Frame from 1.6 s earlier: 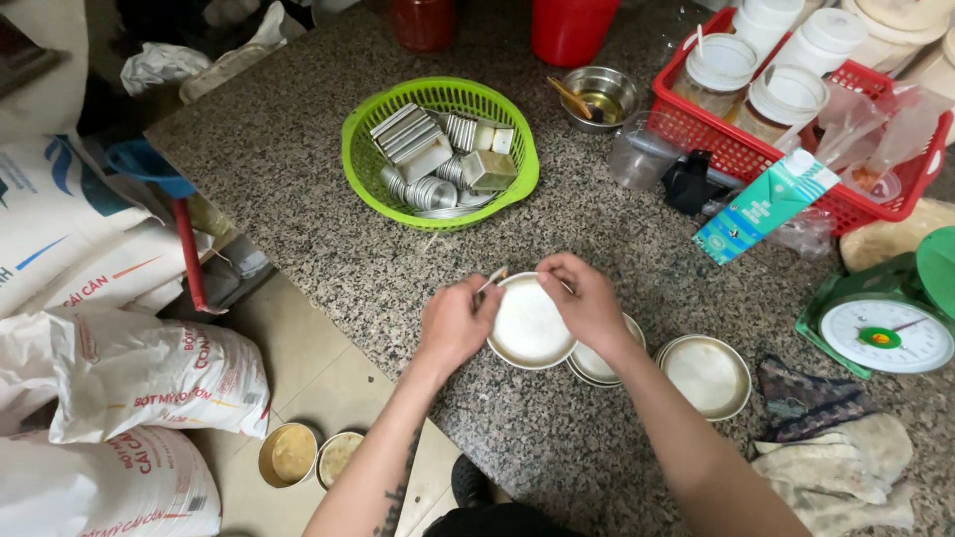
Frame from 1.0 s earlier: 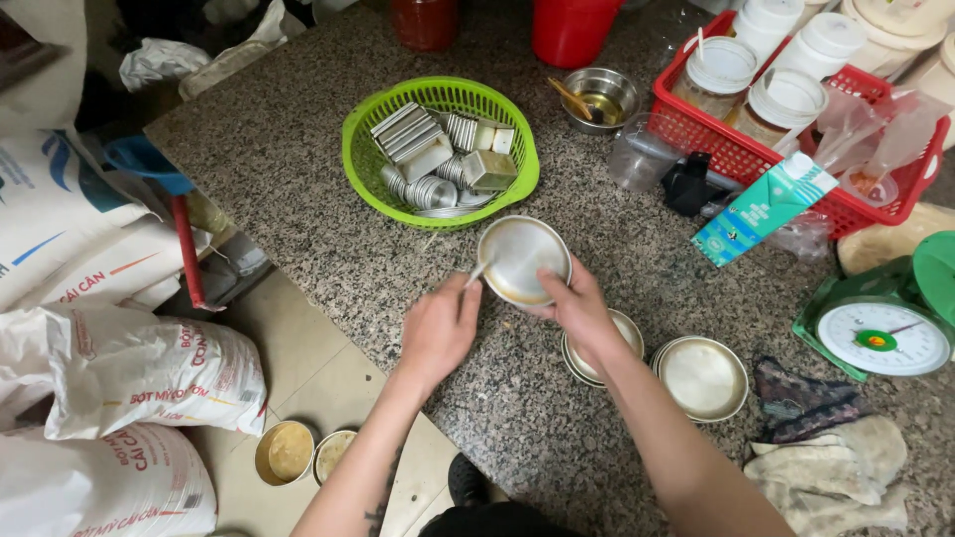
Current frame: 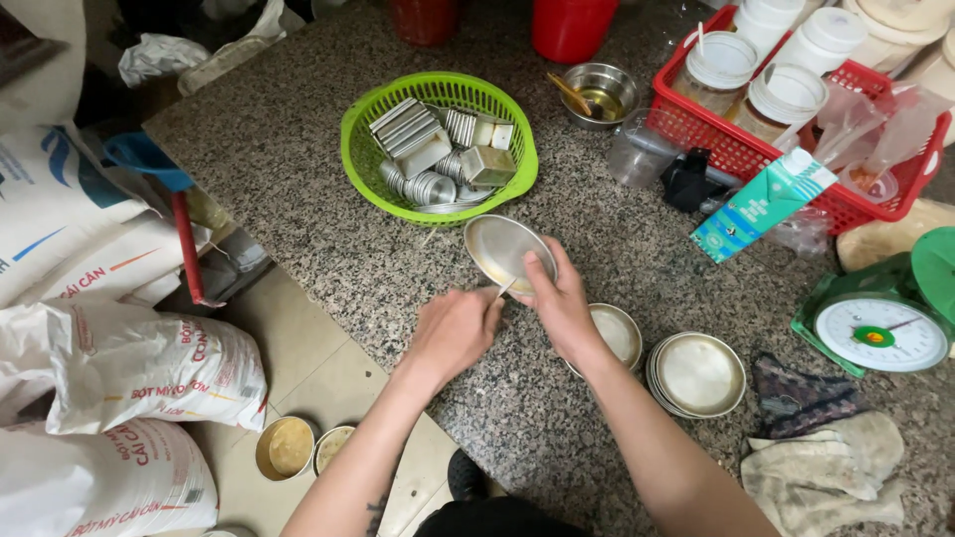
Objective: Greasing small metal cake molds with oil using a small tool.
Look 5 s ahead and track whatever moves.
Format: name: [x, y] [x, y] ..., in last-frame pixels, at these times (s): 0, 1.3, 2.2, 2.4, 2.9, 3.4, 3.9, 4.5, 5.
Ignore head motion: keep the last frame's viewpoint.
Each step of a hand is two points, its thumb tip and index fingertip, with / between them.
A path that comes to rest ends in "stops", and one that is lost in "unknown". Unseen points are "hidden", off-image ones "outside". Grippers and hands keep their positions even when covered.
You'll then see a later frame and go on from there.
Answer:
small white plastic spoon: [504, 288] [488, 278] [460, 257] [452, 250] [479, 255] [505, 288] [516, 286] [494, 271] [486, 270]
shallow round metal mold: [509, 255] [518, 247] [530, 250] [520, 260] [521, 264] [521, 248] [519, 246] stops
left hand: [497, 306]/[493, 321] [477, 289]/[476, 310] [486, 270]/[479, 279] [471, 265]/[469, 272] [465, 267]/[474, 276] [500, 306]/[491, 326] [501, 303]/[502, 321] [482, 288]/[486, 289] [473, 288]/[475, 294]
right hand: [530, 253]/[531, 235] [540, 256]/[548, 230] [544, 268]/[557, 252] [529, 270]/[545, 246] [537, 257]/[540, 238] [541, 253]/[543, 229] [541, 253]/[544, 228] stops

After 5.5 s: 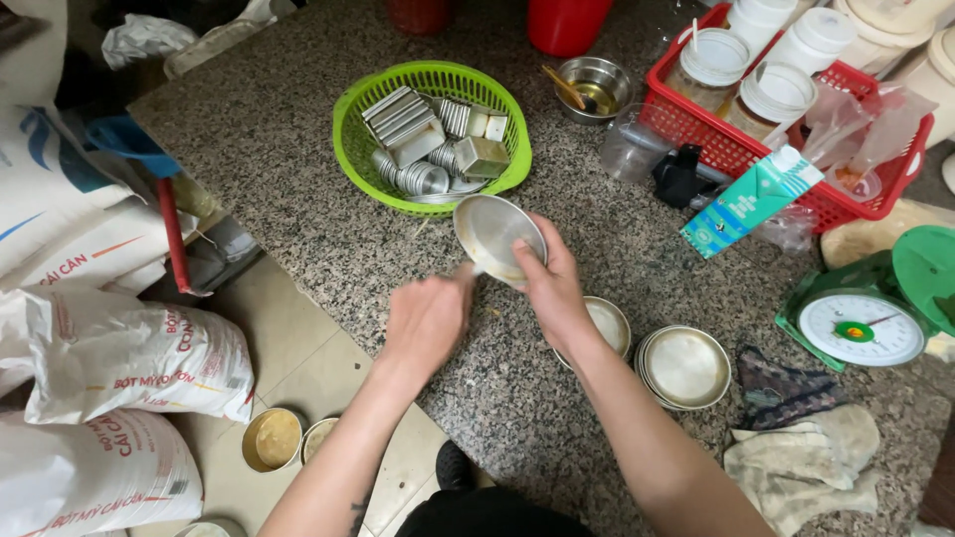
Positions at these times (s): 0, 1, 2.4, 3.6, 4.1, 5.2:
small white plastic spoon: [475, 270] [493, 286] [467, 291] [495, 240] [540, 266] [534, 266]
shallow round metal mold: [500, 239] [505, 243] [714, 368] stops
shallow round metal mold: [597, 328] [597, 328] [597, 328] [569, 264] [581, 255] [574, 259]
left hand: [460, 284]/[465, 288] [489, 302]/[484, 317] [474, 309]/[478, 307] [509, 255]/[513, 268] [521, 281]/[519, 286] [508, 283]/[518, 268]
right hand: [519, 243]/[523, 213] [524, 245]/[524, 219] [678, 337]/[693, 315] [593, 278]/[585, 266] [585, 268]/[582, 259] [579, 272]/[575, 250]

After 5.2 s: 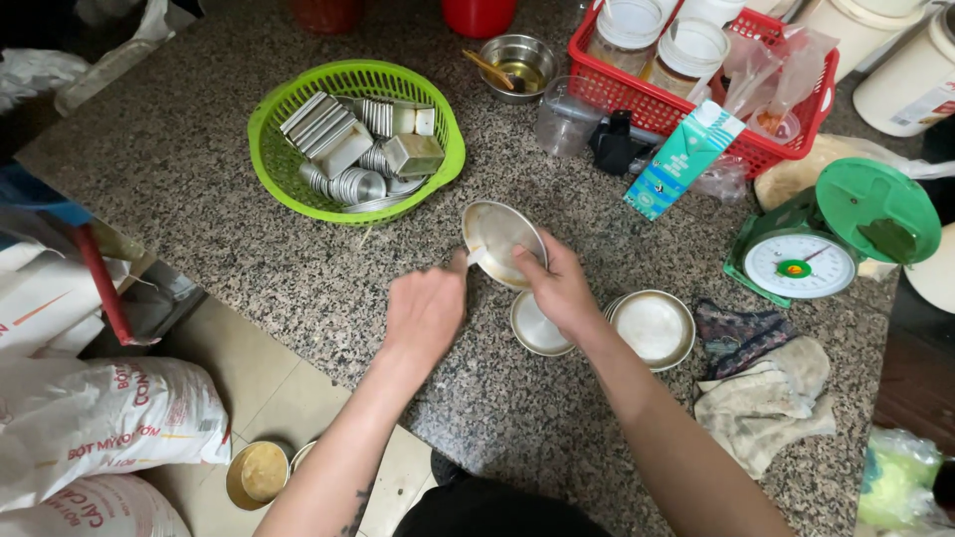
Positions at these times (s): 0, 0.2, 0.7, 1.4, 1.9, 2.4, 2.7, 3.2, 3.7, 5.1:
small white plastic spoon: [473, 257] [475, 272] [472, 270] [426, 238] [450, 243] [456, 249] [485, 254] [426, 266] [429, 287] [454, 259]
shallow round metal mold: [504, 245] [504, 245] [497, 245] [486, 264] [495, 234] [494, 250] [479, 267] [575, 267] [655, 334] [646, 334]
shallow round metal mold: [543, 322] [543, 322] [543, 322] [543, 322] [543, 322] [543, 322] [543, 322] [543, 322] [543, 322] [492, 239]
left hand: [449, 278]/[458, 261] [461, 292]/[465, 298] [462, 287]/[460, 303] [437, 259]/[437, 262] [439, 261]/[444, 270] [450, 269]/[443, 293] [481, 272]/[476, 294] [427, 287]/[429, 307] [428, 305]/[432, 323] [446, 279]/[446, 295]
right hand: [518, 255]/[511, 234] [519, 252]/[513, 229] [514, 248]/[515, 223] [504, 263]/[510, 229] [508, 241]/[509, 229] [505, 261]/[530, 216] [496, 288]/[505, 236] [605, 252]/[604, 253] [694, 329]/[706, 315] [508, 241]/[514, 224]

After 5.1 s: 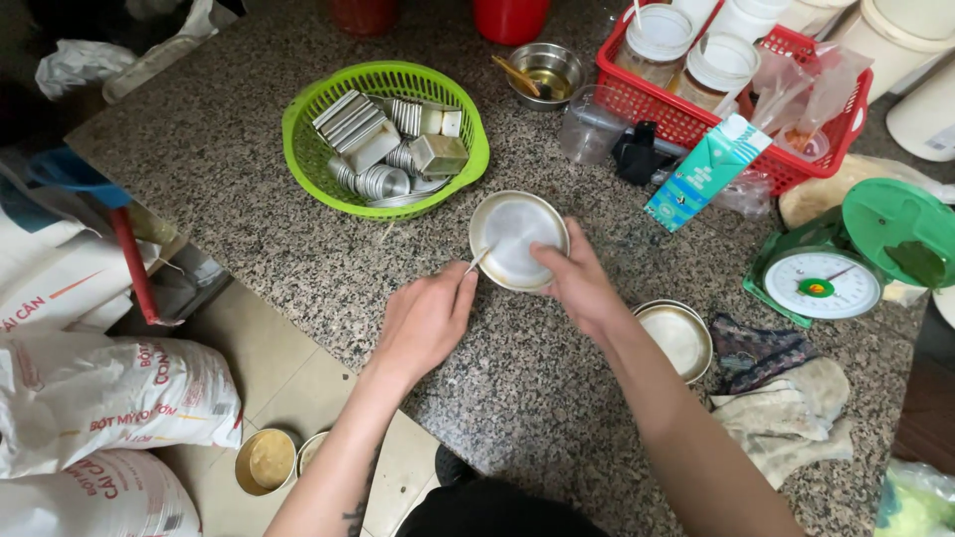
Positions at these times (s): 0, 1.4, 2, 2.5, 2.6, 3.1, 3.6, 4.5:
small white plastic spoon: [480, 257] [475, 262] [485, 275] [497, 281] [488, 276] [462, 237] [442, 240] [507, 283]
shallow round metal mold: [518, 240] [499, 239] [511, 237] [507, 238] [508, 237] [521, 240] [526, 248] [502, 242]
left hand: [472, 276]/[470, 292] [455, 289]/[458, 281] [484, 285]/[477, 311] [487, 291]/[491, 314] [482, 291]/[479, 315] [459, 255]/[479, 274] [444, 261]/[460, 275] [493, 306]/[490, 323]
right hand: [534, 243]/[540, 227] [519, 237]/[511, 214] [552, 223]/[522, 222] [549, 223]/[518, 220] [549, 225]/[519, 223] [610, 214]/[531, 213] [599, 223]/[543, 218] [525, 240]/[519, 220]

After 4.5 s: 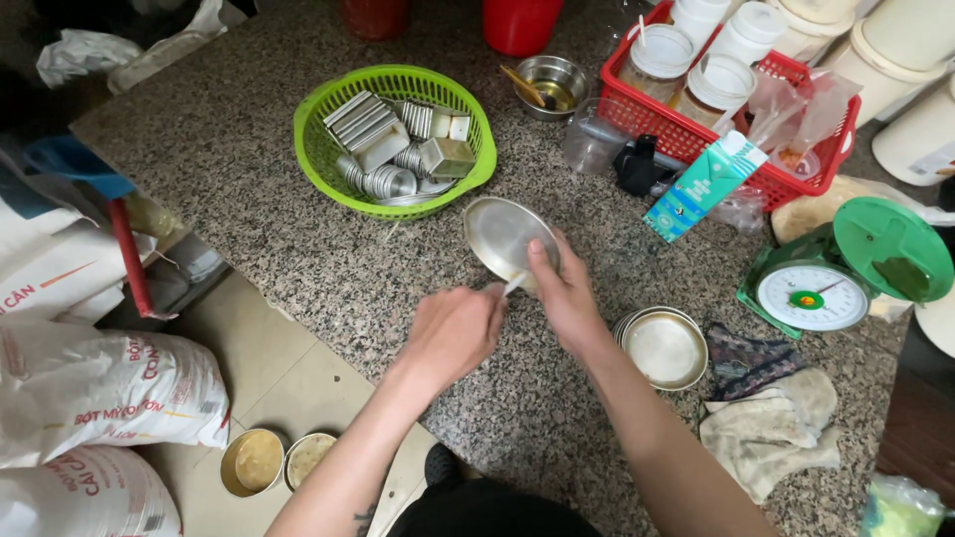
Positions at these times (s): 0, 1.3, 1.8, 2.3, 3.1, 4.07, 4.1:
small white plastic spoon: [512, 283] [509, 279] [500, 277] [491, 261] [506, 282] [480, 288] [482, 287]
shallow round metal mold: [510, 242] [520, 242] [524, 235] [522, 237] [558, 243] [663, 347] [663, 347]
left hand: [498, 305]/[493, 322] [497, 296]/[497, 320] [491, 294]/[491, 311] [477, 285]/[471, 300] [496, 305]/[493, 327] [466, 307]/[483, 317] [468, 307]/[485, 317]
right hand: [531, 241]/[524, 222] [556, 243]/[537, 215] [561, 237]/[548, 215] [534, 244]/[550, 221] [587, 236]/[610, 226] [526, 312]/[525, 306] [505, 309]/[505, 303]

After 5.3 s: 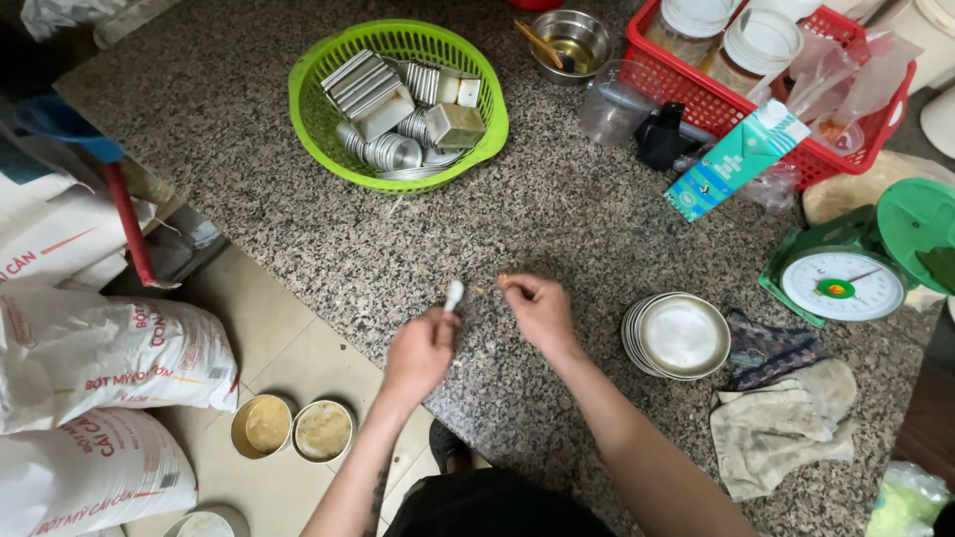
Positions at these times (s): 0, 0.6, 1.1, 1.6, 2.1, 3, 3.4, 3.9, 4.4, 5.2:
small white plastic spoon: [454, 295] [400, 299] [380, 286] [385, 285] [387, 274] [542, 316] [548, 281] [565, 273] [561, 261] [341, 208]
green plastic basket of small metal molds: [397, 106] [397, 106] [397, 106] [397, 106] [397, 106] [397, 106] [326, 141] [226, 87] [245, 81] outside
left hand: [454, 323]/[465, 333] [397, 319]/[408, 329] [378, 304]/[385, 315] [379, 302]/[379, 303] [380, 296]/[391, 300] [368, 273]/[334, 263] [340, 232]/[352, 234] [245, 187]/[264, 193] [278, 178]/[302, 189] outside
right hand: [503, 292]/[497, 289] [481, 289]/[482, 284] [492, 298]/[502, 299] [528, 314]/[540, 294] [596, 309]/[612, 281] [533, 331]/[517, 327] [536, 303]/[527, 296] [548, 292]/[543, 282] [543, 282]/[542, 275] [329, 233]/[330, 228]

